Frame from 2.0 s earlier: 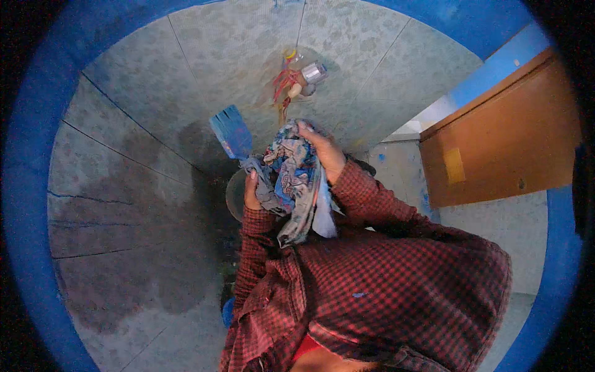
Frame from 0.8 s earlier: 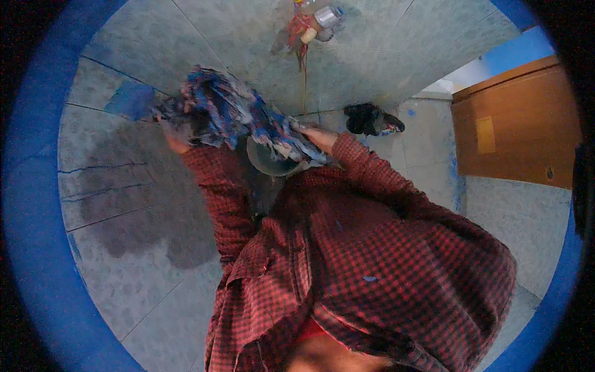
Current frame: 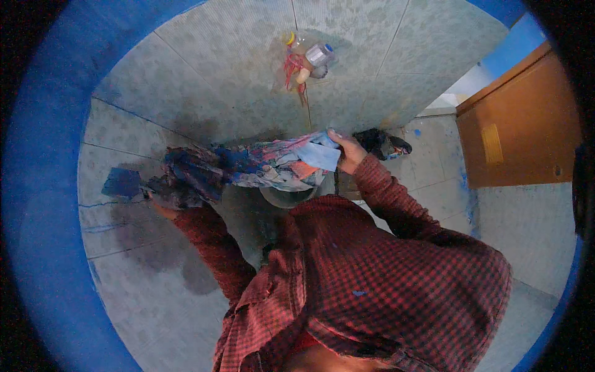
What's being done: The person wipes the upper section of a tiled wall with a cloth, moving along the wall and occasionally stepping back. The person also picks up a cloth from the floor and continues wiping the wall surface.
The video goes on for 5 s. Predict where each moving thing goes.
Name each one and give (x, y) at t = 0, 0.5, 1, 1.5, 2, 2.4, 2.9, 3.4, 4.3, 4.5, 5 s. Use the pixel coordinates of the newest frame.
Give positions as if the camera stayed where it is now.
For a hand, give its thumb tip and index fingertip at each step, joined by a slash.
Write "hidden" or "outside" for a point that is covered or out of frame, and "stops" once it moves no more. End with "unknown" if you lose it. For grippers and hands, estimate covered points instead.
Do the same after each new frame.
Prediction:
paint-stained patterned cloth: (253, 165) (221, 146) (234, 114) (230, 114) (228, 111) (223, 109) (225, 109) (228, 114) (240, 129) (243, 141) (207, 128)
blue paintbrush with grey rag around its handle: (144, 189) (155, 143) (166, 101) (165, 100) (165, 98) (157, 96) (159, 95) (165, 93) (184, 109) (183, 108) (157, 103)
left hand: (161, 177)/(165, 170) (161, 145)/(176, 133) (172, 110)/(191, 101) (171, 106)/(193, 94) (168, 106)/(187, 96) (163, 103)/(180, 91) (163, 104)/(184, 94) (169, 102)/(189, 93) (188, 119)/(210, 112) (186, 121)/(208, 113) (161, 120)/(183, 105)
right hand: (329, 132)/(320, 134) (284, 86)/(278, 85) (273, 67)/(300, 54) (269, 64)/(295, 54) (267, 63)/(294, 56) (265, 54)/(293, 45) (269, 60)/(293, 47) (267, 70)/(293, 57) (263, 106)/(263, 103) (255, 126)/(254, 123) (204, 137)/(210, 104)

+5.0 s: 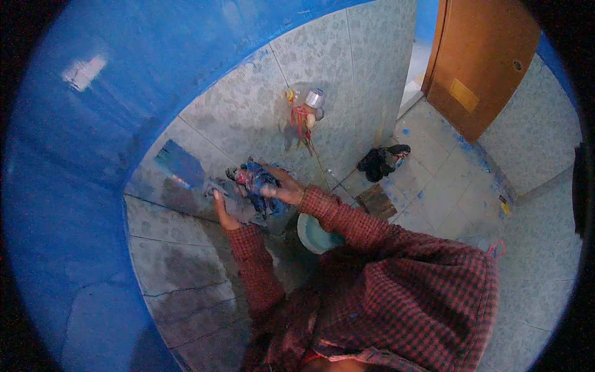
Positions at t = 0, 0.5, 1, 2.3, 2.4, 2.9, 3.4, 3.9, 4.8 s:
paint-stained patterned cloth: (258, 186) (261, 129) (253, 73) (205, 131) (209, 128) (188, 142) (175, 152) (151, 182) (150, 200)
blue paintbrush with grey rag around its handle: (202, 181) (169, 188) (166, 203) (172, 205) (173, 213) (181, 225) (222, 246) (234, 262) (244, 279)
left hand: (211, 194)/(226, 179) (183, 199)/(195, 186) (180, 213)/(186, 198) (183, 210)/(191, 203) (181, 220)/(188, 211) (196, 238)/(198, 223) (235, 251)/(239, 242) (250, 268)/(250, 259) (259, 282)/(260, 277)
right hand: (261, 192)/(252, 168) (266, 113)/(268, 100) (256, 57)/(280, 45) (199, 125)/(210, 101) (209, 117)/(218, 95) (185, 149)/(179, 129) (173, 157)/(166, 140) (152, 192)/(136, 173) (151, 201)/(135, 187)

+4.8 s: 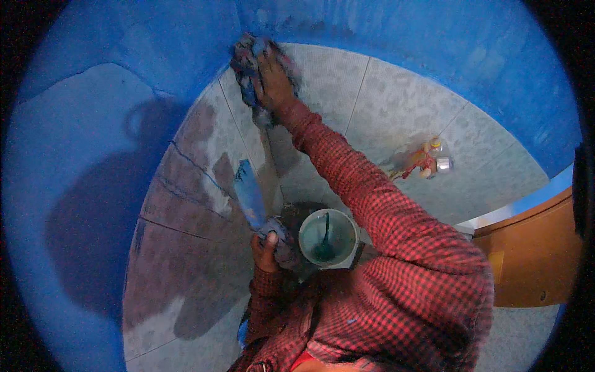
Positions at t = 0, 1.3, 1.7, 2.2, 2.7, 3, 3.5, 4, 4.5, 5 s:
paint-stained patterned cloth: (258, 76) (269, 93) (266, 105) (256, 96) (262, 94) (266, 114) (272, 135) (260, 116) (271, 139) (277, 166)
blue paintbrush with grey rag around its handle: (258, 216) (268, 210) (267, 205) (252, 206) (252, 206) (253, 217) (251, 240) (260, 249) (251, 260) (248, 270)
left hand: (270, 232)/(269, 227) (281, 226)/(283, 219) (280, 222)/(278, 214) (265, 227)/(269, 222) (265, 223)/(266, 215) (270, 237)/(260, 229) (266, 255)/(264, 250) (273, 264)/(272, 259) (266, 279)/(261, 272) (259, 286)/(256, 276)
right hand: (257, 78)/(260, 54) (277, 72)/(268, 46) (264, 84)/(250, 63) (258, 75)/(245, 56) (266, 74)/(254, 51) (263, 92)/(253, 73) (273, 127)/(261, 113) (264, 100)/(256, 80) (270, 125)/(265, 108) (275, 158)/(272, 153)

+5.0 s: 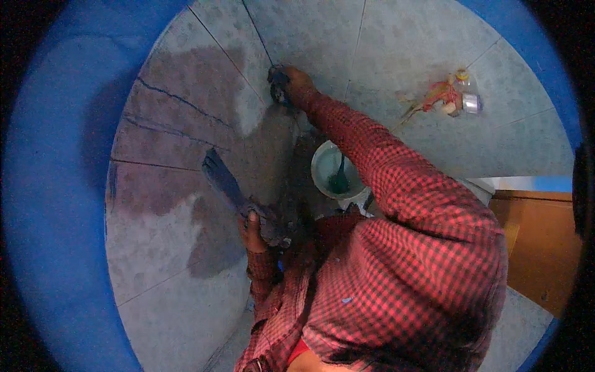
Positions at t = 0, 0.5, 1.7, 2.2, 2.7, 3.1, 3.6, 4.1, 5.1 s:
paint-stained patterned cloth: (280, 86) (274, 130) (243, 112) (176, 91) (160, 47) (134, 106) (129, 124) (184, 16) outside
blue paintbrush with grey rag around its handle: (241, 198) (245, 244) (210, 243) (192, 235) (189, 245) (180, 234) (167, 238) (191, 274) (183, 253)
left hand: (250, 217)/(251, 205) (257, 254)/(260, 242) (221, 250)/(223, 240) (207, 247)/(203, 239) (207, 259)/(205, 252) (195, 250)/(196, 241) (183, 252)/(186, 242) (200, 282)/(202, 272) (196, 262)/(197, 250)
right hand: (277, 78)/(275, 73) (280, 113)/(281, 98) (242, 97)/(248, 93) (171, 63)/(179, 47) (150, 24)/(163, 10) (125, 98)/(115, 80) (123, 128)/(107, 111) (161, 13)/outside outside

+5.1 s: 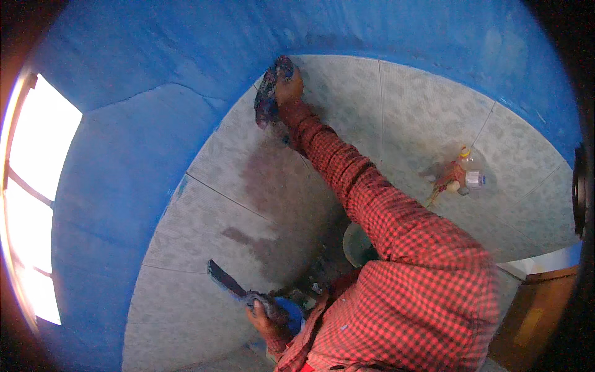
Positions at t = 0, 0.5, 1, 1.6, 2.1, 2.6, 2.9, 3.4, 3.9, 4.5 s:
paint-stained patterned cloth: (272, 95) (281, 86) (284, 93) (286, 90) (289, 99) (296, 109) (281, 84) (271, 101) (272, 91) (244, 144)
blue paintbrush with grey rag around its handle: (244, 293) (246, 285) (246, 282) (248, 279) (251, 279) (256, 277) (259, 279) (262, 281) (259, 280) (259, 287)
left hand: (254, 300)/(254, 294) (265, 293)/(255, 288) (259, 292)/(253, 284) (268, 292)/(253, 283) (262, 291)/(261, 284) (270, 289)/(269, 283) (270, 289)/(271, 284) (275, 291)/(272, 289) (272, 289)/(267, 284) (273, 294)/(267, 288)
right hand: (280, 73)/(288, 66) (282, 68)/(289, 55) (286, 77)/(291, 62) (288, 78)/(291, 61) (289, 84)/(290, 66) (293, 82)/(296, 67) (283, 76)/(288, 61) (271, 91)/(268, 74) (271, 80)/(272, 64) (231, 141)/(224, 118)

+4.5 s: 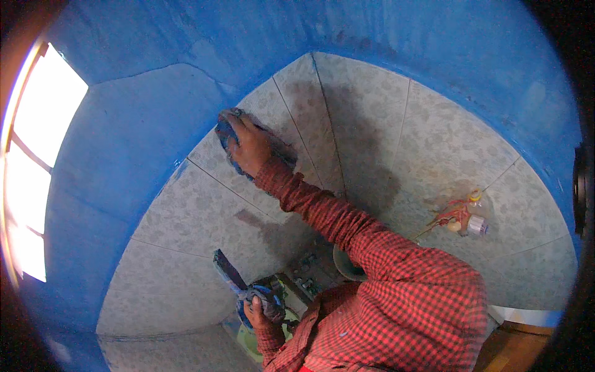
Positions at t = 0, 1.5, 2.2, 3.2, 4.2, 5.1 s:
paint-stained patterned cloth: (246, 144) (212, 204) (260, 172) (307, 122) (299, 131) (275, 149)
blue paintbrush with grey rag around its handle: (242, 288) (238, 305) (253, 320) (260, 328) (258, 325) (248, 337)
left hand: (254, 299)/(250, 290) (250, 313)/(248, 303) (263, 324)/(261, 316) (271, 331)/(269, 324) (267, 328)/(267, 319) (258, 338)/(255, 330)
right hand: (233, 138)/(229, 113) (203, 177)/(194, 159) (260, 149)/(257, 130) (311, 95)/(320, 86) (290, 124)/(298, 104) (250, 157)/(240, 141)

